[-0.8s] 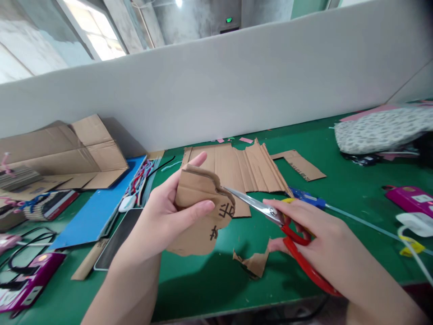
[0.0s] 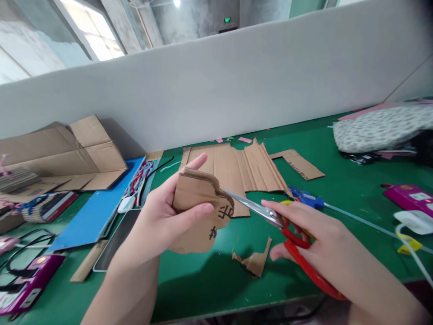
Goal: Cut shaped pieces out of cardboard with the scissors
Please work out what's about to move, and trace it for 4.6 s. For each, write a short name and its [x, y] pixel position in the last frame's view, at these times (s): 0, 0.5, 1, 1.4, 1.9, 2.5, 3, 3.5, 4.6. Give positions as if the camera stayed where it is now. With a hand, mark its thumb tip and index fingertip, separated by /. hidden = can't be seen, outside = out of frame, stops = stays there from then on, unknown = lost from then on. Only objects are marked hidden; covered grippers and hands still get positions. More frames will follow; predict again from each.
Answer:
red and yellow scissors: [284, 227] [285, 227] [285, 227] [287, 224] [283, 227] [281, 229] [288, 216] [281, 226] [281, 226]
left hand: [216, 202]/[208, 163] [215, 202]/[209, 165] [213, 204]/[210, 168] [210, 204]/[203, 160] [209, 204]/[208, 170] [207, 202]/[206, 164] [211, 191]/[203, 157] [209, 204]/[208, 165] [209, 204]/[208, 166]
right hand: [269, 244]/[263, 203] [268, 247]/[260, 203] [268, 244]/[263, 209] [269, 249]/[265, 201] [268, 257]/[258, 205] [271, 244]/[259, 212] [270, 239]/[267, 192] [268, 242]/[257, 204] [265, 248]/[258, 205]

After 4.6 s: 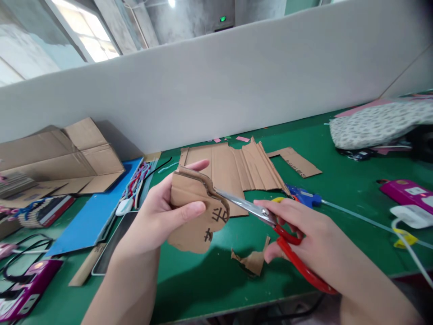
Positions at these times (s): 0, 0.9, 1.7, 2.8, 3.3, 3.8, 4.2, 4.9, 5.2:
red and yellow scissors: [277, 224] [276, 227] [278, 223] [275, 229] [275, 235] [274, 233] [284, 220] [275, 224] [274, 223]
left hand: [204, 204]/[203, 166] [209, 200]/[205, 167] [208, 201]/[205, 168] [208, 202]/[208, 168] [208, 201]/[207, 168] [206, 201]/[207, 166] [205, 201]/[205, 165] [213, 198]/[209, 171] [211, 195]/[207, 170]
right hand: [262, 246]/[255, 204] [259, 245]/[257, 214] [259, 244]/[259, 202] [258, 250]/[256, 214] [259, 250]/[259, 224] [257, 251]/[256, 227] [265, 247]/[262, 204] [260, 244]/[258, 206] [258, 252]/[259, 203]

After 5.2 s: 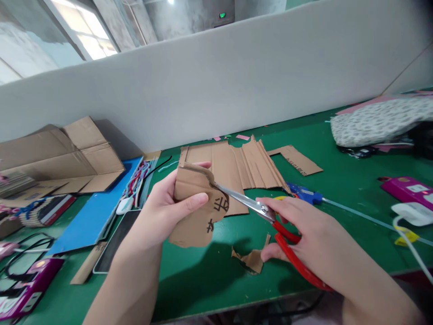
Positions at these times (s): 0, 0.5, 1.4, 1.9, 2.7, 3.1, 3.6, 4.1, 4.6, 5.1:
red and yellow scissors: [275, 221] [273, 221] [277, 215] [271, 213] stops
scalloped cardboard piece with black characters: [196, 207] [197, 208] [195, 208] [196, 209] [195, 211] [194, 210] [193, 211] [193, 213] stops
left hand: [212, 193]/[207, 168] [212, 191]/[207, 166] [210, 186]/[206, 162] [207, 188]/[202, 157] [209, 190]/[206, 162] [211, 192]/[208, 164] [209, 191]/[207, 164] [211, 192]/[208, 165] [211, 190]/[209, 168] [212, 190]/[207, 164]
right hand: [259, 250]/[259, 201] [257, 241]/[256, 206] [257, 236]/[258, 197] [251, 240]/[256, 195] [258, 244]/[260, 195] [258, 240]/[258, 197] [257, 241]/[258, 194] [257, 237]/[259, 193] [259, 233]/[260, 194] [259, 229]/[259, 195]

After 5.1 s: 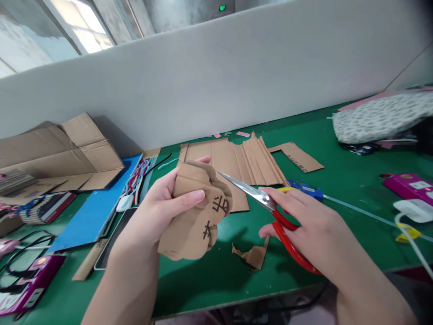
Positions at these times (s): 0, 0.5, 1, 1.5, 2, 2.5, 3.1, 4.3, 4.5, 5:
red and yellow scissors: [275, 209] [276, 213] [277, 213] [276, 215] [276, 215] [282, 214] [274, 198] [256, 204] stops
scalloped cardboard piece with black characters: [192, 213] [192, 213] [192, 212] [191, 212] [191, 212] [191, 211] [206, 208] [217, 197] [219, 200] [274, 156]
plain scalloped cardboard piece: [211, 182] [211, 182] [210, 182] [210, 182] [209, 181] [210, 181] [210, 194] [195, 187] [196, 197] [213, 202]
left hand: [212, 187]/[207, 161] [213, 190]/[209, 162] [212, 189]/[208, 162] [212, 190]/[208, 162] [211, 190]/[209, 163] [210, 191]/[208, 164] [204, 201]/[194, 194] [209, 202]/[210, 194] [222, 212]/[225, 202] [221, 209]/[223, 209]
right hand: [259, 226]/[260, 192] [262, 235]/[260, 192] [264, 239]/[262, 193] [263, 236]/[259, 196] [263, 239]/[258, 196] [266, 233]/[266, 198] [252, 202]/[255, 185] [216, 218]/[225, 218] [230, 202]/[235, 202] [283, 174]/[286, 175]

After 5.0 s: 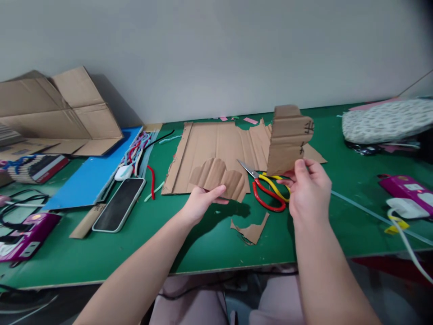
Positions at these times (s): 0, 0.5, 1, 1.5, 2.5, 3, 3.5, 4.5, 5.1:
red and yellow scissors: [265, 185] [265, 185] [265, 185] [265, 185] [265, 185] [265, 185] [265, 185] [262, 184] [313, 230]
scalloped cardboard piece with black characters: [288, 140] [244, 165] [266, 155] [229, 182] [229, 183] [230, 185] [229, 184] [212, 195] [177, 234]
plain scalloped cardboard piece: [218, 180] [215, 179] [220, 180] [205, 178] [222, 171] [231, 172] [231, 169] [223, 180] [200, 242]
left hand: [226, 186]/[227, 188] [229, 189]/[230, 190] [229, 191]/[232, 192] [232, 194]/[235, 191] [219, 185]/[211, 164] [221, 186]/[218, 172] [220, 184]/[215, 169] [213, 184]/[208, 163] [190, 215]/[218, 193]
right hand: [294, 159]/[295, 161] [263, 169]/[262, 167] [284, 162]/[283, 160] [252, 176]/[247, 173] [248, 178]/[245, 170] [247, 179]/[246, 169] [246, 179]/[245, 171] [268, 191]/[261, 177] [299, 225]/[305, 195]

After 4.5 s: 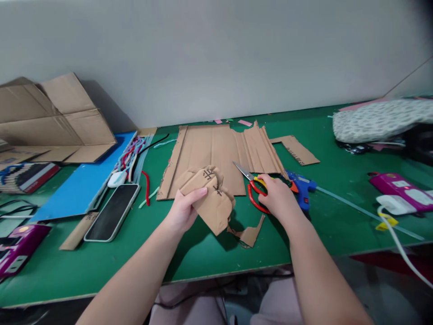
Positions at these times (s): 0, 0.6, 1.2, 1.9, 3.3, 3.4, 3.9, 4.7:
red and yellow scissors: [257, 185] [307, 231] [281, 228] [286, 230] [287, 229] [288, 229] [299, 225] [266, 175]
scalloped cardboard piece with black characters: [208, 199] [171, 241] [178, 251] [179, 249] [180, 251] [180, 252] [178, 250] [202, 198]
plain scalloped cardboard piece: [218, 183] [195, 248] [199, 269] [205, 258] [206, 267] [206, 267] [204, 260] [192, 179]
left hand: [208, 188]/[203, 166] [184, 221]/[212, 198] [195, 230]/[227, 209] [196, 228]/[227, 209] [200, 227]/[225, 209] [201, 228]/[225, 208] [195, 226]/[220, 199] [201, 193]/[199, 176]
right hand: [264, 192]/[257, 178] [293, 226]/[298, 196] [274, 230]/[276, 200] [282, 220]/[278, 198] [281, 228]/[282, 201] [284, 224]/[282, 202] [289, 214]/[292, 193] [261, 184]/[265, 164]

